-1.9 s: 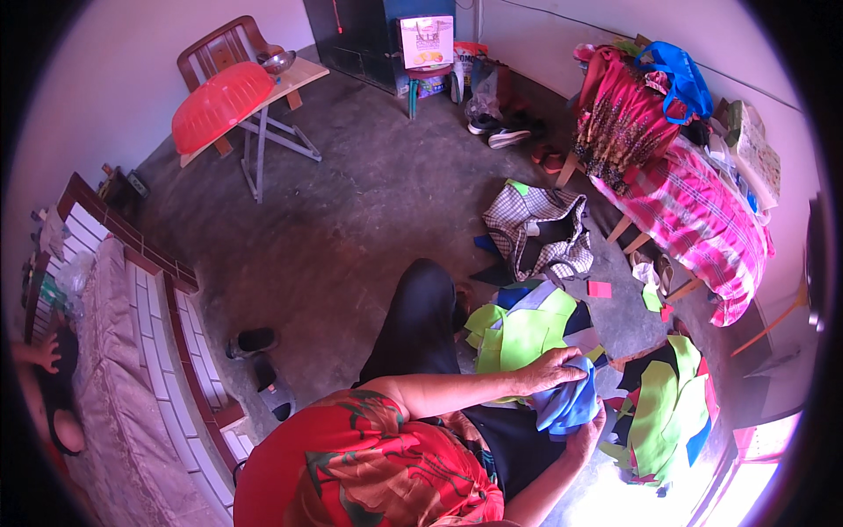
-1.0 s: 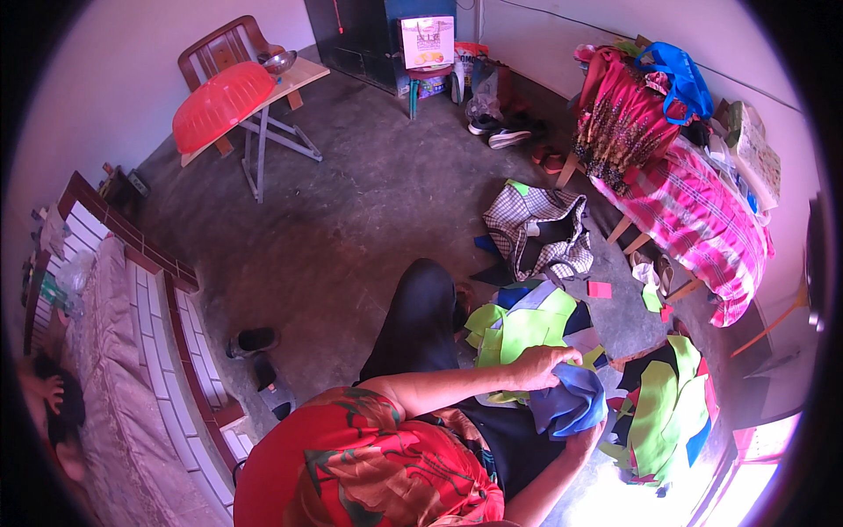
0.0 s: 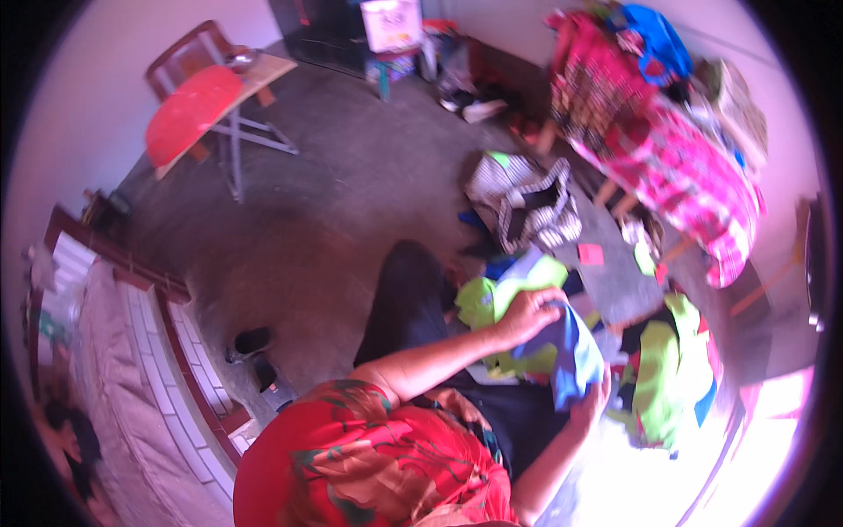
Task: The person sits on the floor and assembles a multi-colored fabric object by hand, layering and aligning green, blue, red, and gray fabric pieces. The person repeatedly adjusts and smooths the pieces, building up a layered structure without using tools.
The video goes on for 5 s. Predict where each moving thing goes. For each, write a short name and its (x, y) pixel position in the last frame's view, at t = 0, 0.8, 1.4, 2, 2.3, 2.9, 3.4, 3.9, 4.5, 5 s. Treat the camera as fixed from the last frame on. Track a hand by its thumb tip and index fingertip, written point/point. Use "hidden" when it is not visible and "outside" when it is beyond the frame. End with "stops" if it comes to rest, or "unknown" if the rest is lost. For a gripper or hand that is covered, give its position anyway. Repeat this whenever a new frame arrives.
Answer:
large blue fabric piece: (566, 353) (557, 348) (548, 344) (553, 330) (553, 315) (611, 202) (543, 288) stops
left hand: (558, 312)/(562, 305) (566, 321)/(567, 310) (569, 328)/(570, 323) (567, 285)/(567, 285) (554, 257)/(557, 255) (548, 156)/(552, 148) (505, 299)/(511, 296) (512, 287)/(514, 279) (507, 268)/(499, 266) (519, 272)/(522, 254)
right hand: (592, 372)/(598, 357) (602, 349)/(596, 341) (562, 355)/(572, 342) (588, 371)/(596, 355) (610, 364)/(615, 348) (693, 250)/(694, 225) (599, 326)/(593, 319) (585, 325)/(578, 318) (587, 328)/(580, 319) (638, 309)/(642, 300)

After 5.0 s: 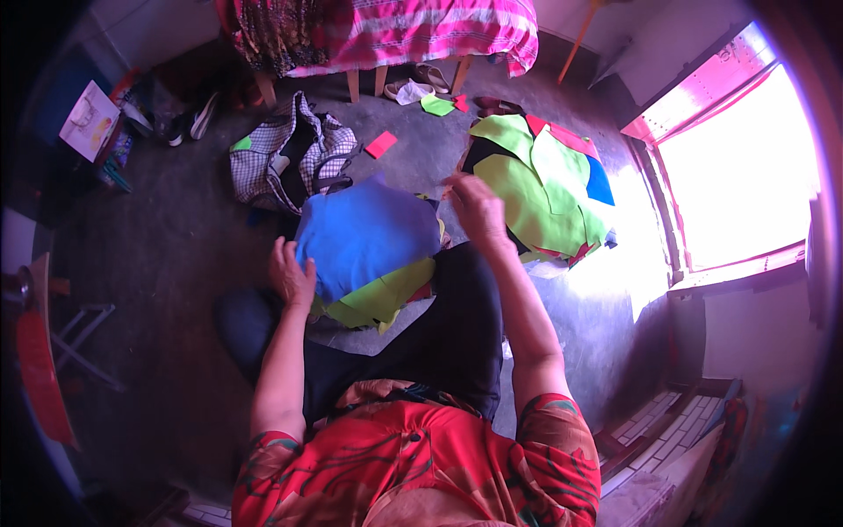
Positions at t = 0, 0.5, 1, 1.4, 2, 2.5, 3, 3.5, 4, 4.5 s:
lime green fabric piece: (551, 163) (552, 152) (551, 150) (550, 147) (414, 240) (381, 285) (368, 299) (354, 304) (364, 294) (373, 299)
left hand: (310, 261)/(295, 245) (336, 272)/(328, 249) (335, 274)/(327, 250) (334, 278)/(326, 255) (324, 283)/(314, 264) (370, 297)/(355, 274) (339, 306)/(339, 298) (308, 308)/(305, 304) (299, 288)/(284, 277) (370, 303)/(368, 290)
right hand: (456, 195)/(451, 184) (523, 162)/(536, 154) (529, 165)/(536, 161) (547, 158)/(549, 159) (434, 206)/(427, 211) (362, 279)/(367, 274) (359, 282)/(368, 276) (366, 292)/(372, 282) (378, 264)/(377, 252) (374, 277)/(370, 263)

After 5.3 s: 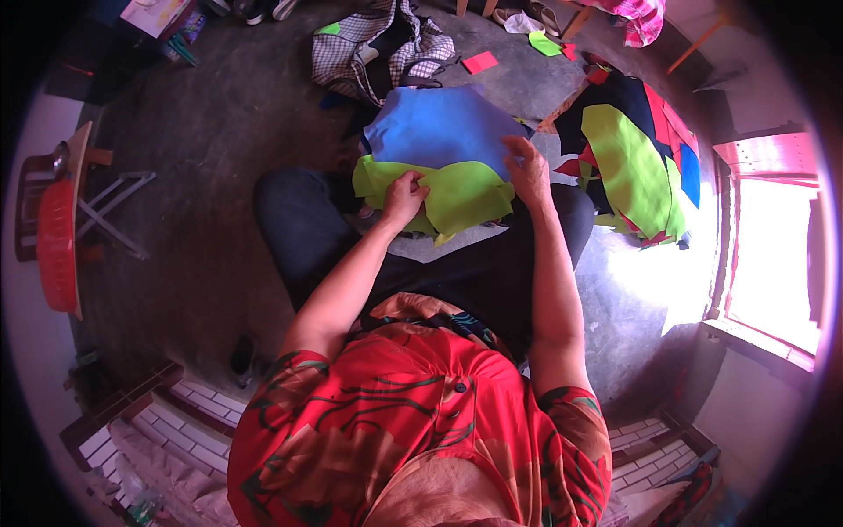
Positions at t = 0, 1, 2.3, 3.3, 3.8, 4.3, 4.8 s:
left hand: (430, 189)/(427, 179) (449, 211)/(461, 190) (467, 196)/(477, 173) (454, 202)/(465, 178) (463, 197)/(474, 175) (468, 188)/(478, 165) (457, 202)/(469, 179)
right hand: (510, 158)/(507, 141) (576, 152)/(577, 142) (674, 122)/(686, 116) (672, 141)/(673, 135) (682, 131)/(696, 125) (692, 117)/(691, 118) (728, 131)/(727, 124)

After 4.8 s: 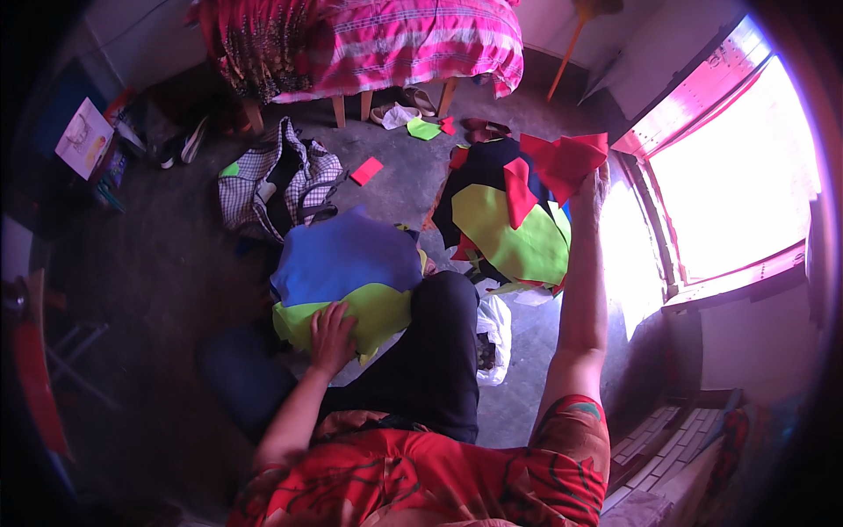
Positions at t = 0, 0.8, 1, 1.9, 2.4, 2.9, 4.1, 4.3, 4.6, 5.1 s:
narrow red fabric strip: hidden hidden hidden hidden (281, 349) (291, 311) (281, 322) stops
wide red fabric piece: (564, 161) (365, 323) (353, 330) (352, 339) (380, 300) (403, 285) stops
oblong red fabric piece: hidden hidden hidden hidden (374, 349) (383, 332) stops
left hand: (352, 341)/(353, 320) (315, 338)/(325, 325) (304, 330)/(320, 319) (312, 336)/(316, 327) (271, 329)/(274, 326) (278, 299)/(274, 291) (316, 315)/(310, 306) (323, 312)/(319, 307) stops
right hand: (590, 155)/(587, 147) (340, 322)/(332, 317) (329, 330)/(323, 327) (330, 339)/(320, 330) (367, 297)/(363, 295) (395, 280)/(391, 278) stops

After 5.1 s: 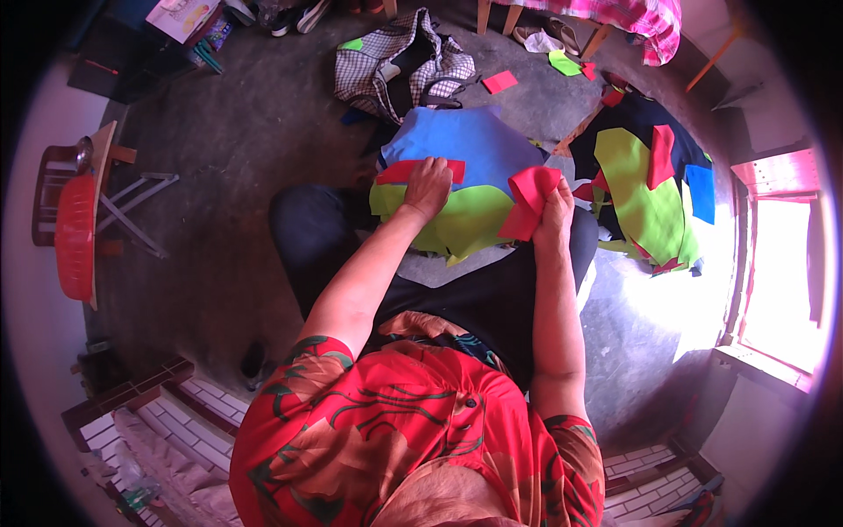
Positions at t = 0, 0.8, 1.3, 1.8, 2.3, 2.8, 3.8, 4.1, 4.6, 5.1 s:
narrow red fabric strip: (420, 171) (425, 177) (425, 177) (438, 175) stops
wide red fabric piece: (529, 191) (531, 190) (520, 191) (505, 195) (471, 175) (421, 132) (426, 149) (426, 151) (437, 147) (437, 147)
oblong red fabric piece: (516, 225) (517, 224) (514, 226) (507, 233) (507, 234) (512, 220) (512, 218) (511, 219) (509, 218) (510, 209)
left hand: (447, 180)/(446, 180) (444, 193)/(441, 188) (434, 187)/(428, 177) (498, 214)/(500, 182) (461, 169)/(463, 166) (408, 123)/(407, 113) (398, 146)/(397, 147) (394, 157)/(385, 153) (450, 177)/(448, 161) (488, 185)/(486, 167)
right hand: (547, 175)/(543, 172) (544, 174)/(541, 174) (533, 174)/(530, 170) (517, 175)/(509, 172) (500, 186)/(496, 184) (514, 183)/(515, 176) (514, 180)/(516, 174) (514, 181)/(516, 174) (513, 180)/(515, 174) (522, 170)/(521, 165)

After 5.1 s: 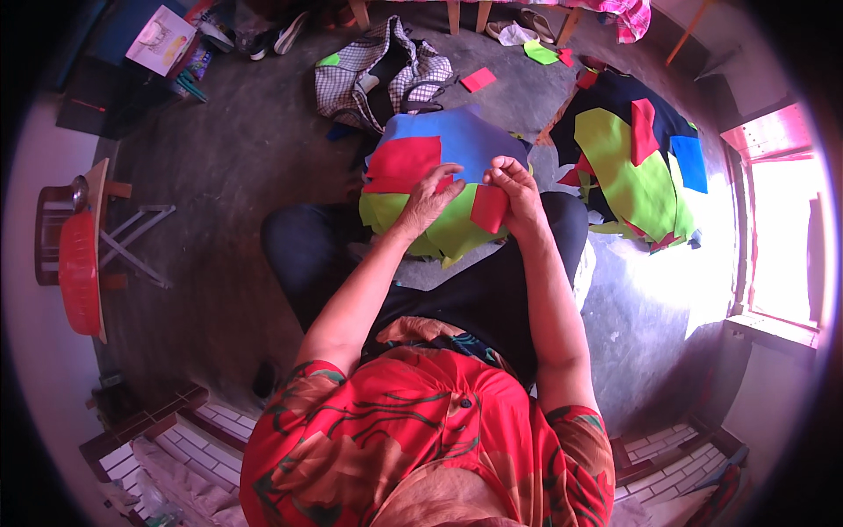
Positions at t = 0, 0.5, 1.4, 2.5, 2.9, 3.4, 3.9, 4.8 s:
oblong red fabric piece: (489, 208) (474, 206) (450, 113) (421, 127) stops
pointed red fabric piece: (643, 130) (643, 130) (643, 130) (643, 130) (643, 130) (643, 130) (642, 132) (474, 91)
left hand: (464, 187)/(462, 169) (474, 204)/(476, 195) (462, 100)/(462, 97) (419, 148)/(411, 123) (449, 186)/(432, 145) (448, 193)/(431, 150) (448, 192)/(430, 150) (434, 192)/(416, 152)
right hand: (495, 168)/(494, 163) (491, 172)/(487, 168) (491, 175)/(493, 161) (470, 174)/(469, 167) (487, 173)/(487, 167) (651, 155)/(652, 154) (643, 150)/(652, 160) (476, 74)/(477, 64)

